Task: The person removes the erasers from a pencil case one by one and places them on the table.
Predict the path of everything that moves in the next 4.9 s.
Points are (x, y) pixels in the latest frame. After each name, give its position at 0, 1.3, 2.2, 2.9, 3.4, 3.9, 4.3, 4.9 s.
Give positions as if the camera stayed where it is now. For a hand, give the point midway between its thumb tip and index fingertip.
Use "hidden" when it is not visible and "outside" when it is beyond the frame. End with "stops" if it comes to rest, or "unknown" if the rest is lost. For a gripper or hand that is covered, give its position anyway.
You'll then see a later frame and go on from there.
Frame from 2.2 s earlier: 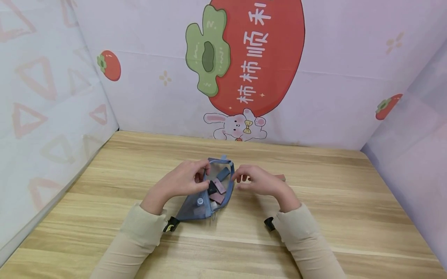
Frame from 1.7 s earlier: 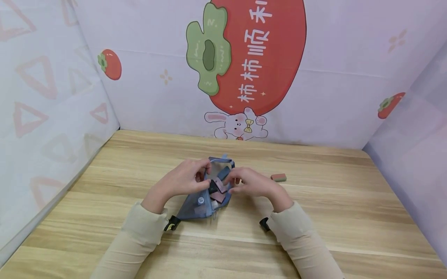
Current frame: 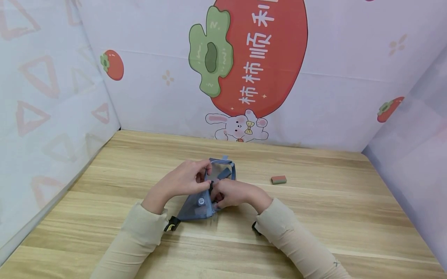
white eraser: (214, 206) (214, 206) (216, 204) (218, 202) (220, 201) (223, 200) (225, 200) (233, 194)
right hand: (213, 207) (215, 206) (217, 204) (221, 202) (225, 199) (229, 199) (233, 198) (240, 194)

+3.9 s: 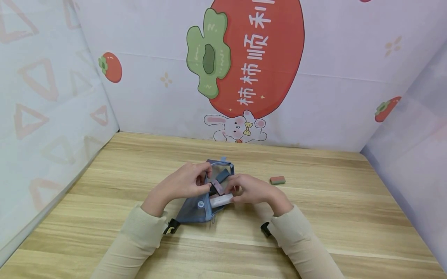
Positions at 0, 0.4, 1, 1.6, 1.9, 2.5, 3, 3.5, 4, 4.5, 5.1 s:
white eraser: (221, 201) (224, 200) (231, 195) (239, 189) (241, 187) (250, 183) (257, 179) (264, 177) (270, 174) (278, 175) (284, 178)
right hand: (228, 199) (232, 199) (239, 195) (246, 189) (249, 188) (258, 184) (265, 181) (272, 179) (279, 177) (287, 179) (294, 181)

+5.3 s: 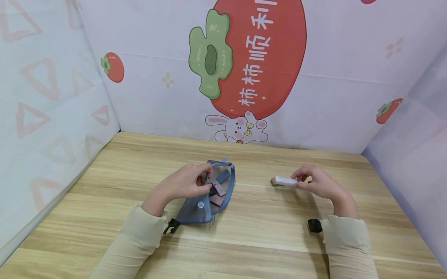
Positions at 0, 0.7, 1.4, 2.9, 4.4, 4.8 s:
white eraser: (286, 181) (287, 190) (287, 193) stops
right hand: (295, 184) (296, 190) (294, 193) (294, 194) (259, 184) (248, 186)

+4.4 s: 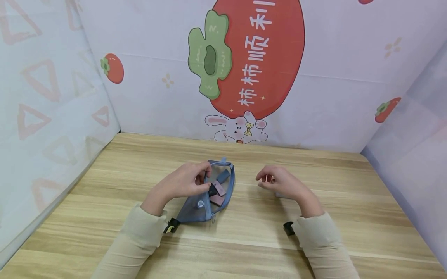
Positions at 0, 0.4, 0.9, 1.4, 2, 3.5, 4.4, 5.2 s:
right hand: (258, 184) (248, 186) (237, 190) (227, 196) (221, 201) (222, 203) stops

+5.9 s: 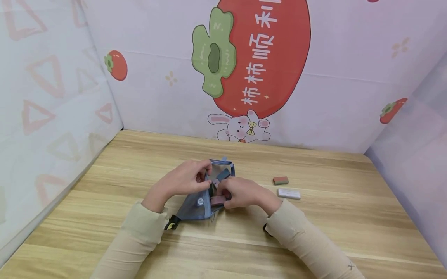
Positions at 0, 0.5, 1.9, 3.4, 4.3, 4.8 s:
pink eraser with dark sides: (219, 200) (221, 197) (230, 196) (247, 184) (262, 175) (268, 173)
right hand: (222, 202) (225, 198) (234, 197) (253, 186) (268, 179) (273, 178)

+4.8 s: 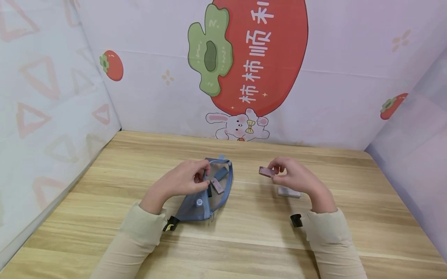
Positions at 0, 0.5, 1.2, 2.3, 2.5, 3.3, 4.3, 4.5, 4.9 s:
pink eraser with dark sides: (267, 172) (272, 171) (281, 169) (292, 171) (294, 172) (298, 180) stops
right hand: (272, 177) (276, 177) (286, 175) (297, 175) (298, 175) (302, 182) (303, 186) (303, 185) (300, 180)

